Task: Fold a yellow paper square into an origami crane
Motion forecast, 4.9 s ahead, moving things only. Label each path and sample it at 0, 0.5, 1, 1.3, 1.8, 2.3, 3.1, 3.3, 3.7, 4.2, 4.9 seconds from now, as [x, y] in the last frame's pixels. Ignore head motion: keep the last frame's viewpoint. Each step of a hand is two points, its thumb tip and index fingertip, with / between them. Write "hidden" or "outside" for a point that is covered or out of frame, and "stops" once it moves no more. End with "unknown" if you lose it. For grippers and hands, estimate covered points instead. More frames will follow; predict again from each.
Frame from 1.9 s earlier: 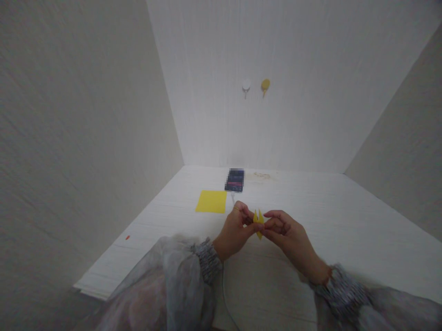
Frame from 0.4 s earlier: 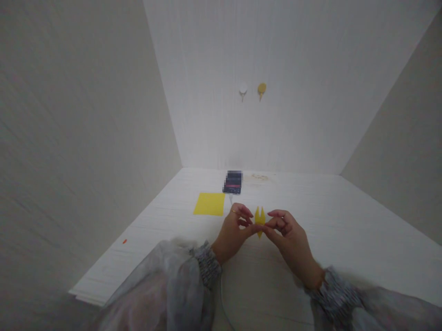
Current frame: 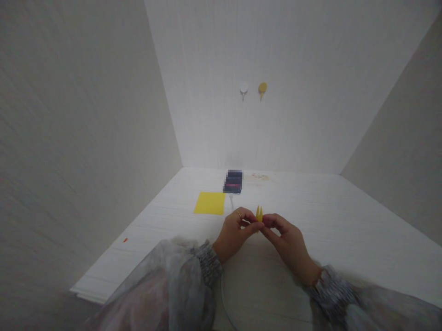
yellow folded paper crane: [260, 217] [259, 220] [259, 222] [260, 221] [260, 220] [259, 221] [262, 221] [259, 221] [259, 222] stops
left hand: [262, 225]/[256, 222] [261, 227]/[257, 224] [260, 224]/[257, 224] [258, 222]/[258, 222] [258, 222]/[259, 221] [258, 222]/[256, 221] [259, 223]/[258, 222] [260, 225]/[256, 221] [259, 223]/[256, 221] [261, 224]/[254, 220] [261, 226]/[251, 214]
right hand: [261, 225]/[261, 222] [260, 229]/[262, 226] [261, 228]/[261, 224] [263, 225]/[263, 221] [263, 224]/[263, 222] [264, 225]/[265, 223] [264, 224]/[262, 219] [266, 222]/[257, 219] [261, 227]/[255, 220] [263, 229]/[263, 216] [265, 223]/[270, 212]

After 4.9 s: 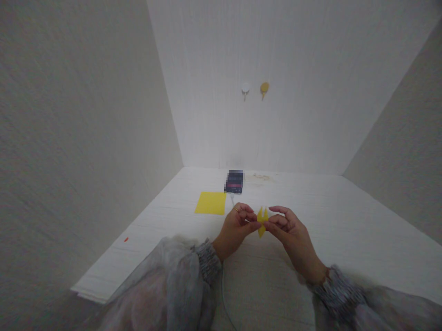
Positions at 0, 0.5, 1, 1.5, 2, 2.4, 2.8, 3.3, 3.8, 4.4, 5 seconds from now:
yellow folded paper crane: [262, 222] [264, 222] [261, 224] [259, 230] [259, 234] [259, 240] [259, 241] [260, 243] [260, 243] [259, 242] [258, 232]
left hand: [261, 225]/[252, 213] [265, 229]/[261, 222] [263, 223]/[259, 223] [263, 226]/[263, 228] [265, 231]/[262, 233] [265, 236]/[263, 239] [265, 236]/[262, 238] [266, 240]/[262, 242] [268, 240]/[266, 242] [268, 240]/[266, 240] [265, 230]/[265, 230]
right hand: [266, 222]/[271, 210] [261, 228]/[266, 228] [265, 225]/[268, 220] [267, 228]/[264, 223] [271, 229]/[265, 230] [274, 237]/[270, 243] [277, 235]/[273, 240] [276, 239]/[273, 244] [275, 239]/[269, 242] [274, 238]/[270, 239] [272, 232]/[263, 230]

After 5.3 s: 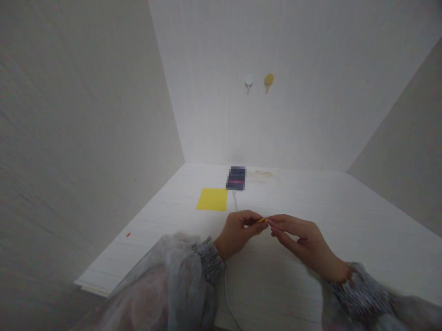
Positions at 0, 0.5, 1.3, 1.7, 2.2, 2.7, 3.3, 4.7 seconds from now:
left hand: [268, 225]/[268, 225] [268, 227]/[268, 225] [268, 226]/[270, 225] [268, 229]/[271, 227] [268, 227]/[268, 228] [267, 225]/[266, 228] [269, 229]/[270, 229] [269, 233]/[270, 234]
right hand: [276, 231]/[266, 228] [274, 219]/[273, 229] [272, 222]/[273, 232] [271, 225]/[274, 235] [270, 227]/[274, 236] [272, 226]/[273, 235] [273, 225]/[275, 235] [271, 231]/[276, 239]

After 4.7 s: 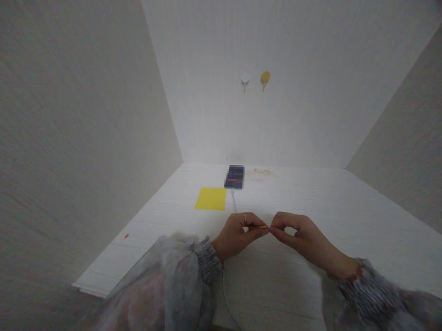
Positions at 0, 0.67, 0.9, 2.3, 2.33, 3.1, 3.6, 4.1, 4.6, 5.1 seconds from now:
yellow folded paper crane: [262, 227] [261, 223] [260, 219] [260, 217] [260, 217] [261, 213] [260, 215] [262, 215] [265, 221] [263, 218]
left hand: [268, 231]/[268, 232] [267, 225]/[258, 218] [267, 223]/[250, 214] [266, 223]/[253, 214] [266, 222]/[253, 214] [266, 217]/[252, 211] [266, 218]/[253, 213] [267, 221]/[252, 214] [266, 220]/[261, 212] [263, 217]/[262, 218]
right hand: [270, 229]/[275, 236] [268, 226]/[264, 223] [267, 225]/[266, 225] [273, 219]/[267, 216] [273, 219]/[267, 216] [272, 213]/[268, 219] [270, 213]/[269, 219] [278, 210]/[269, 215] [274, 214]/[274, 223] [268, 219]/[269, 218]

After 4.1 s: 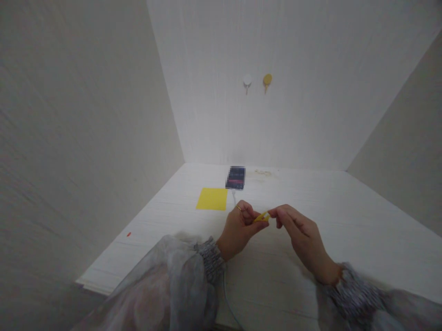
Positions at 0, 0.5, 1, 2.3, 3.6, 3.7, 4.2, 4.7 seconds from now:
yellow folded paper crane: [263, 217] [266, 223] [264, 220] [269, 221] [270, 238] stops
left hand: [268, 224]/[253, 216] [266, 222]/[262, 214] [264, 219]/[263, 220] [266, 221]/[263, 226] [267, 236]/[265, 242] [267, 234]/[264, 241] [266, 231]/[263, 238] [264, 231]/[262, 238]
right hand: [279, 212]/[269, 217] [275, 216]/[275, 225] [269, 221]/[269, 220] [271, 228]/[272, 229] [272, 232]/[276, 243] [274, 230]/[277, 242] stops

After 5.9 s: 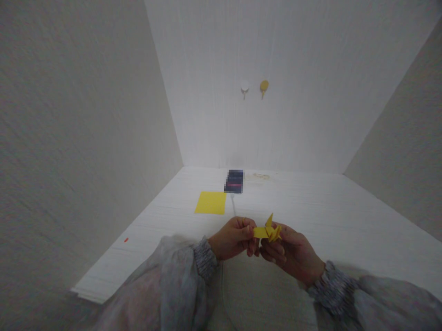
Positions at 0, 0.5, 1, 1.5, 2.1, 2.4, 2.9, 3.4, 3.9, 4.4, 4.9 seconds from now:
yellow folded paper crane: [268, 231] [268, 230] [269, 230] [269, 231] [273, 223] [274, 223] [272, 226] [271, 231] [262, 240] stops
left hand: [252, 228]/[254, 238] [250, 230]/[252, 240] [251, 230]/[253, 240] [246, 229]/[251, 235] [259, 237]/[253, 214] [257, 227]/[252, 221] [252, 225]/[252, 215] [252, 228]/[248, 212] [259, 239]/[257, 218] [261, 237]/[258, 217] [260, 241]/[257, 218]
right hand: [276, 224]/[278, 241] [276, 224]/[278, 243] [277, 225]/[277, 241] [277, 227]/[275, 240] [280, 221]/[279, 230] [281, 220]/[280, 232] [280, 226]/[279, 234] [277, 227]/[278, 238] [264, 233]/[267, 243] [274, 229]/[277, 241] [266, 231]/[267, 240]

